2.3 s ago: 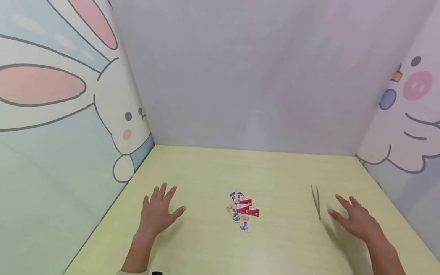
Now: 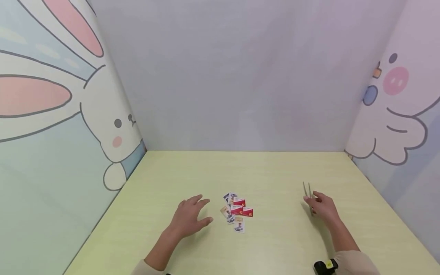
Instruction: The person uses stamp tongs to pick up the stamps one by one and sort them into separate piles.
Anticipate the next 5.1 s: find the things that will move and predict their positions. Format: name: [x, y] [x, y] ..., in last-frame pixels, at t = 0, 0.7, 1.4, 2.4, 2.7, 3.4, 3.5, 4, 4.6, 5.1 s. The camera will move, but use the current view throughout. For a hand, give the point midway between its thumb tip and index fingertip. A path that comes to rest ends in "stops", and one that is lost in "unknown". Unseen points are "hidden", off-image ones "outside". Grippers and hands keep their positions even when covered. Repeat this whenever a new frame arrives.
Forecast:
metal stamp tongs: [309, 197] [309, 197] [308, 196] [305, 196] [305, 196] [304, 191] [303, 190] [300, 189] [289, 194] [284, 195]
left hand: [210, 213] [223, 218] [232, 225] [238, 228] stops
right hand: [313, 197] [313, 198] [312, 199] [310, 203] [312, 204] [313, 200] [313, 199] [310, 198] [298, 201] [291, 201]

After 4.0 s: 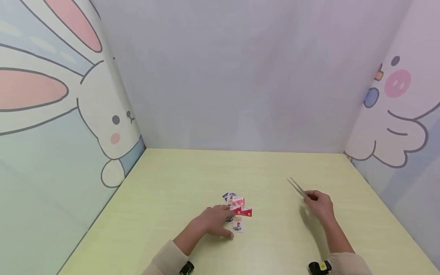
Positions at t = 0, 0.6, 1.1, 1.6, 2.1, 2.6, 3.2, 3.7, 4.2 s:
metal stamp tongs: [299, 189] [289, 195] [283, 196] [276, 201] [270, 206] [262, 209] [258, 211] [254, 210] [253, 209]
right hand: [309, 199] [297, 202] [291, 202] [284, 207] [278, 211] [270, 213] [265, 215] [260, 214] [259, 213]

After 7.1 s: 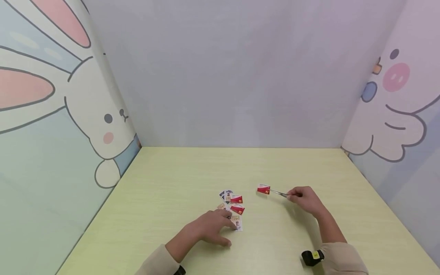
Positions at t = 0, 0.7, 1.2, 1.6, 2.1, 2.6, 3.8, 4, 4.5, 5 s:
metal stamp tongs: [283, 195] [294, 192] [301, 186] [305, 184] [307, 184] [306, 184] [302, 190] [299, 191] [292, 197] [284, 203]
red and white stamp: [263, 189] [276, 185] [283, 178] [289, 175] stops
right hand: [290, 199] [302, 197] [309, 192] [313, 190] [316, 191] [315, 191] [312, 198] [308, 199] [301, 205] [293, 210]

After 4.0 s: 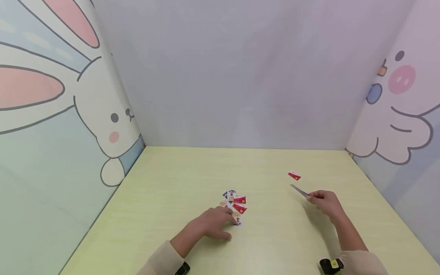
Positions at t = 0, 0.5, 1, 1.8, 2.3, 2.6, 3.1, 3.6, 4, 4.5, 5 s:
metal stamp tongs: [302, 192] [296, 198] [287, 203] [277, 207] [268, 210] [263, 213] [256, 215] [254, 216] stops
right hand: [312, 200] [305, 206] [296, 211] [286, 214] [277, 215] [272, 217] [263, 219] stops

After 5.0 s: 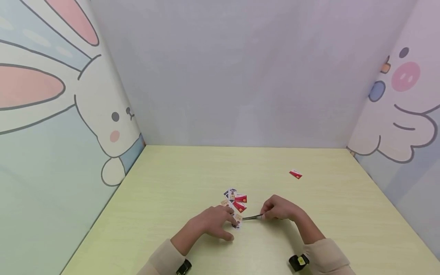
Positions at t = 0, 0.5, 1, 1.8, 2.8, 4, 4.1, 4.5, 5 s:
metal stamp tongs: [255, 218] [257, 217] [257, 215] [255, 217] [254, 217] [263, 210] [263, 209] [265, 202] [266, 195]
white stamp with orange and purple picture: [237, 221] [237, 221] [237, 221] [237, 218] [237, 217] [245, 210] [245, 209] [247, 200] [248, 190]
left hand: [235, 237] [235, 236] [235, 236] [235, 239] [235, 237] [236, 232] [236, 231] [238, 225] [238, 221]
right hand: [264, 220] [266, 220] [265, 219] [263, 220] [262, 220] [272, 215] [273, 213] [274, 207] [275, 200]

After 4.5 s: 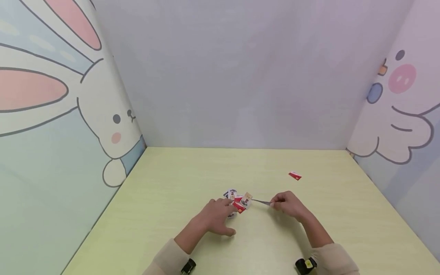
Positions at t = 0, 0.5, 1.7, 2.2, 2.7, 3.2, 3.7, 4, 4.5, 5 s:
metal stamp tongs: [265, 202] [266, 195] [266, 181] [266, 182] [266, 183] [269, 188] [267, 195] [265, 199] [262, 204] [258, 204]
white stamp with orange and purple picture: [246, 201] [248, 191] [251, 175] stops
left hand: [237, 226] [238, 222] [241, 216] stops
right hand: [273, 208] [274, 201] [273, 187] [274, 188] [274, 190] [277, 196] [275, 201] [273, 205] [269, 208] [266, 208]

